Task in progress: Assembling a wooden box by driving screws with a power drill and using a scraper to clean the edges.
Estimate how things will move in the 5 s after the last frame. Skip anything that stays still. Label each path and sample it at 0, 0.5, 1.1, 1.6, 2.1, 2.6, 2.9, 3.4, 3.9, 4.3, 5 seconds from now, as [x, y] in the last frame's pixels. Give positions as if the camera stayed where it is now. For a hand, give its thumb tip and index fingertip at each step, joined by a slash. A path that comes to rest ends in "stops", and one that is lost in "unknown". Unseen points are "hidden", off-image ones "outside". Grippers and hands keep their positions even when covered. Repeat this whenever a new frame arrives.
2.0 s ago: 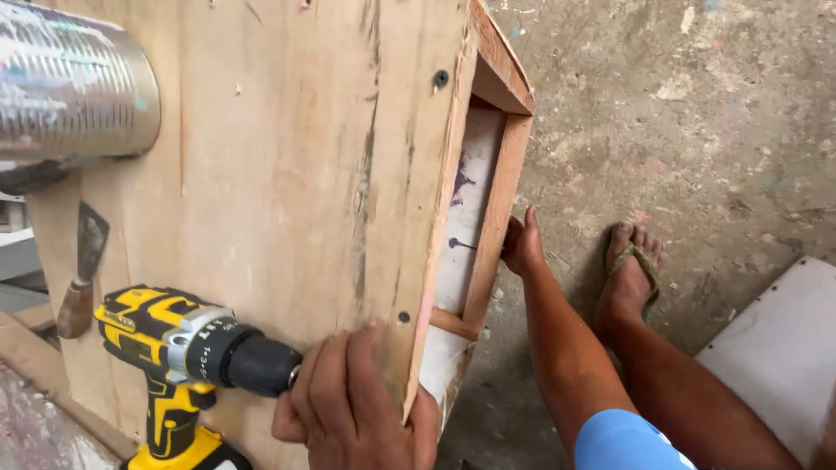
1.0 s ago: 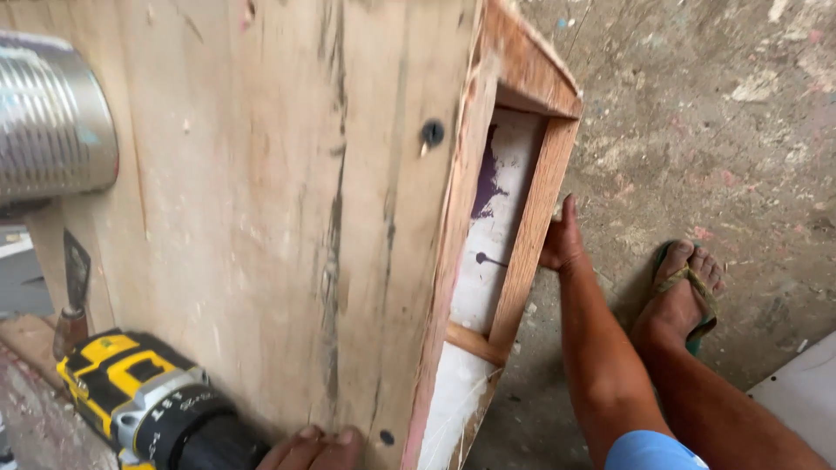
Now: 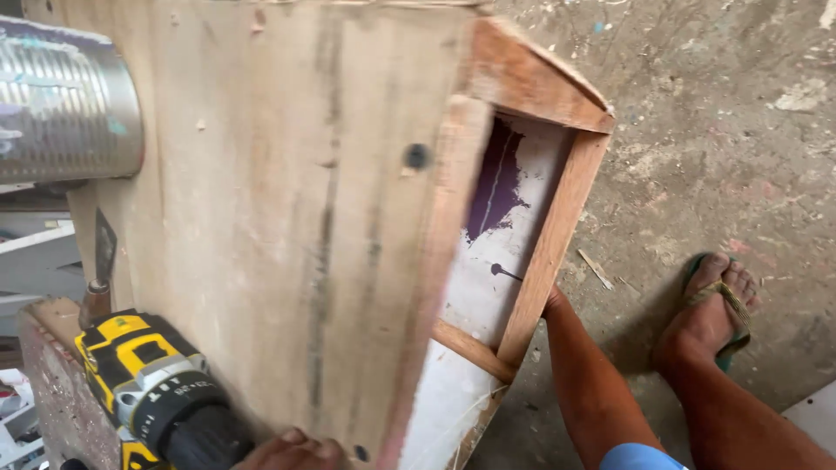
wooden strip: [554, 248] [564, 248] [571, 257] [563, 279] [555, 300] [670, 158] [680, 101] [723, 201] outside [690, 215] [690, 215]
left hand: [309, 445]/[318, 450] [438, 411]/[446, 412] [381, 348]/[384, 346] [353, 357]/[356, 351] unknown
right hand: [573, 229]/[524, 234] [560, 235]/[529, 237] [582, 265]/[574, 253] [583, 260]/[588, 240] [581, 194]/[583, 168] [676, 201]/[702, 167] [637, 239]/[666, 236] [568, 440]/[559, 411] outside/[628, 422] outside outside/[373, 466]

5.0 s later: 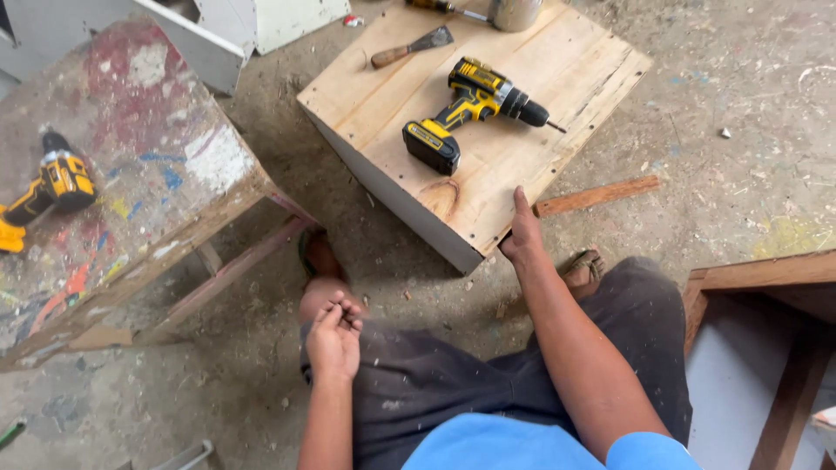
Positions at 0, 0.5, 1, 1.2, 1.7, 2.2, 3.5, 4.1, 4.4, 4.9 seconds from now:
plywood box: [470, 117] [470, 117] [471, 125] [472, 125] [477, 140] [464, 171] [477, 170] [456, 179] stops
yellow drill with black battery: [470, 104] [470, 104] [470, 104] [470, 104] [470, 104] [470, 104] [470, 104] [512, 181] [515, 173] [709, 281]
left hand: [339, 306]/[341, 296] [299, 198]/[299, 192] [287, 105]/[294, 108] [282, 100]/[285, 104] [286, 148]/[296, 156] [274, 225]/[277, 229] [371, 240]/[375, 225] [466, 252]/[478, 242] [438, 249]/[450, 243] [507, 305]/[514, 330]
right hand: [518, 185]/[504, 192] [682, 99]/[650, 110] [645, 39]/[638, 49] [640, 44]/[635, 57] [646, 54]/[637, 68] [621, 67]/[610, 76] [546, 243]/[549, 248] [496, 210]/[533, 183] [506, 204]/[530, 154] [682, 281]/[678, 273]

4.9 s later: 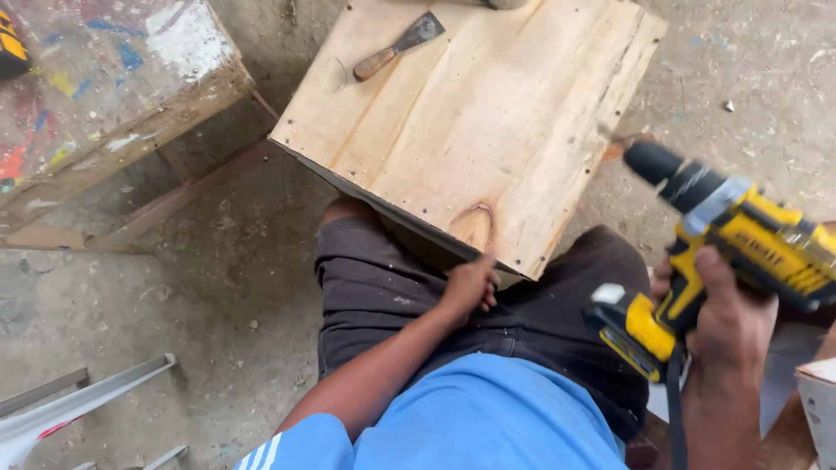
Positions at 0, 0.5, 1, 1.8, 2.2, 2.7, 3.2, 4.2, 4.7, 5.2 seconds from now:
plywood box: [470, 117] [469, 125] [473, 126] [448, 51] [448, 75] [459, 70] stops
yellow drill with black battery: [716, 255] [657, 305] [687, 286] [594, 247] [595, 247] [565, 219] [558, 196] [532, 180] stops
left hand: [496, 259]/[499, 284] [506, 231]/[505, 286] [507, 230]/[500, 276] [453, 183]/[451, 226] [467, 195]/[458, 230] [461, 192]/[450, 229] [465, 198]/[456, 226] [461, 200]/[452, 225] stops
right hand: [699, 250]/[691, 242] [617, 308]/[650, 280] [644, 287]/[661, 302] [586, 248]/[603, 231] [553, 257]/[573, 227] [516, 243]/[538, 225] [517, 230]/[541, 201] [517, 206]/[524, 204] [524, 208]/[524, 205] [514, 207]/[522, 205]

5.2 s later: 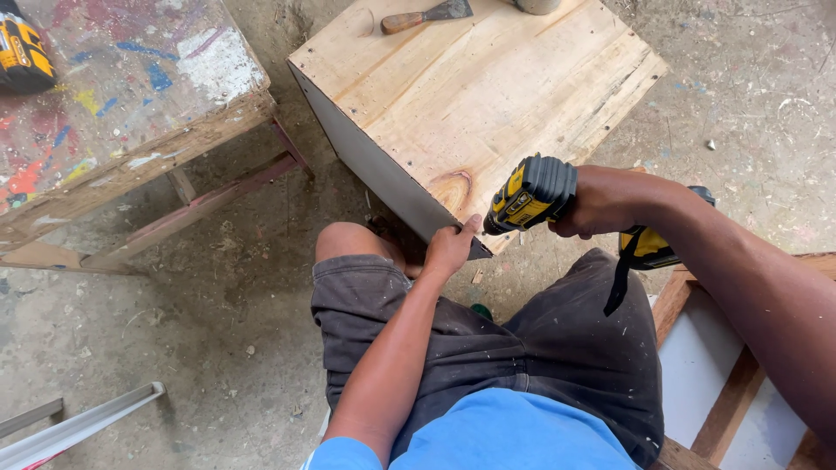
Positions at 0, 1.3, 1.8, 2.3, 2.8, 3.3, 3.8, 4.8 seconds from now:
yellow drill with black battery: [551, 200] [565, 133] [497, 117] stops
black and yellow screwdriver: outside outside outside outside outside [559, 173] [720, 157] [534, 183]
left hand: [478, 219]/[467, 244] [439, 212]/[452, 216] [415, 131]/[423, 124] [439, 121]/[442, 113] [427, 118]/[435, 114] [470, 188]/[478, 178] [527, 221]/[527, 220] [494, 230]/[507, 216]
right hand: [545, 229]/[550, 227] [566, 162]/[560, 91] [500, 138]/[486, 82] outside outside [525, 196]/[529, 194] [642, 166]/[653, 166] [507, 196]/[516, 190]

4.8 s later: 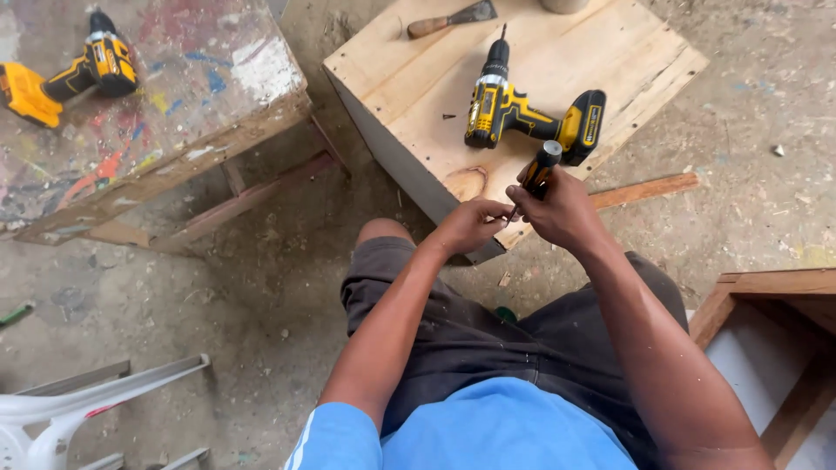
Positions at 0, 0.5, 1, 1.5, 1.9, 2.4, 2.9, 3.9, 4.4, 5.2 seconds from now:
black and yellow screwdriver: [537, 176] [526, 178] [522, 193] [508, 191] [508, 199] [524, 198] [513, 188] [531, 190] [527, 207] hidden
wood-handled scraper: [451, 20] [451, 20] [451, 20] [451, 20] [451, 20] [451, 20] [451, 20] [451, 20] [458, 20] [424, 142]
left hand: [505, 225]/[519, 213] [504, 223]/[512, 219] [504, 224]/[511, 224] [502, 219]/[509, 217] [510, 219]/[505, 216] [521, 227]/[501, 229] [507, 215]/[512, 209] [502, 232]/[495, 228] [442, 43]/[446, 27] [402, 165]/[402, 160]
right hand: [512, 189]/[523, 185] [503, 193]/[509, 188] [523, 163]/[514, 172] [485, 180]/[509, 168] [506, 202]/[498, 196] [501, 189]/[532, 184] [494, 196]/[506, 178] [515, 196]/[529, 189] [502, 208]/[517, 185] [491, 202]/[504, 176]

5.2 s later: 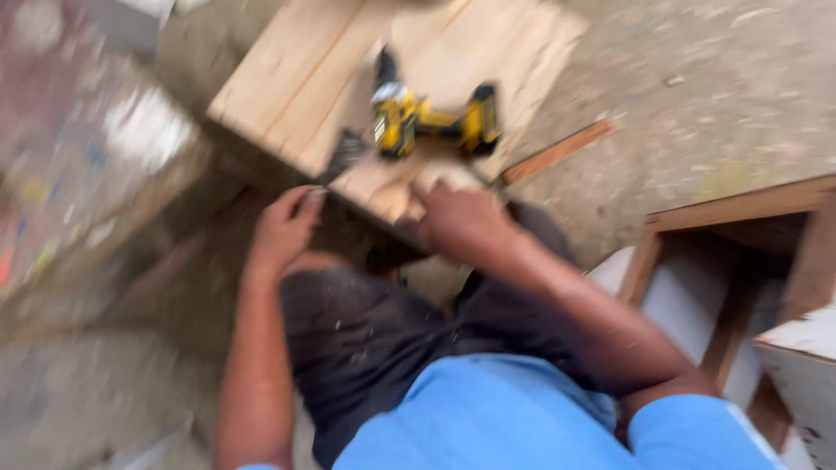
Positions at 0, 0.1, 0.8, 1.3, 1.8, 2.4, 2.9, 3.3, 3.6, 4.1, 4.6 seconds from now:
wood-handled scraper: [333, 167] [343, 242] [383, 294] [395, 286] [427, 259] [444, 252] [446, 249] [442, 253] [440, 259] [443, 254] [440, 252]
left hand: [315, 199]/[315, 192] [336, 247]/[336, 244] [400, 276]/[399, 278] [408, 279]/[403, 273] [427, 247]/[430, 256] [430, 244]/[433, 260] [431, 247]/[434, 252] [431, 246]/[428, 264] [432, 245]/[430, 261] [430, 251]/[434, 257] [430, 247]/[429, 254]
right hand: [409, 222]/[416, 190] [410, 224]/[419, 195] [435, 234]/[448, 211] [435, 226]/[448, 212] [429, 231]/[439, 214] [435, 226]/[440, 216] [447, 246]/[437, 219] [450, 228]/[438, 207] [419, 234]/[433, 204] [429, 244]/[433, 214] [449, 237]/[437, 219]

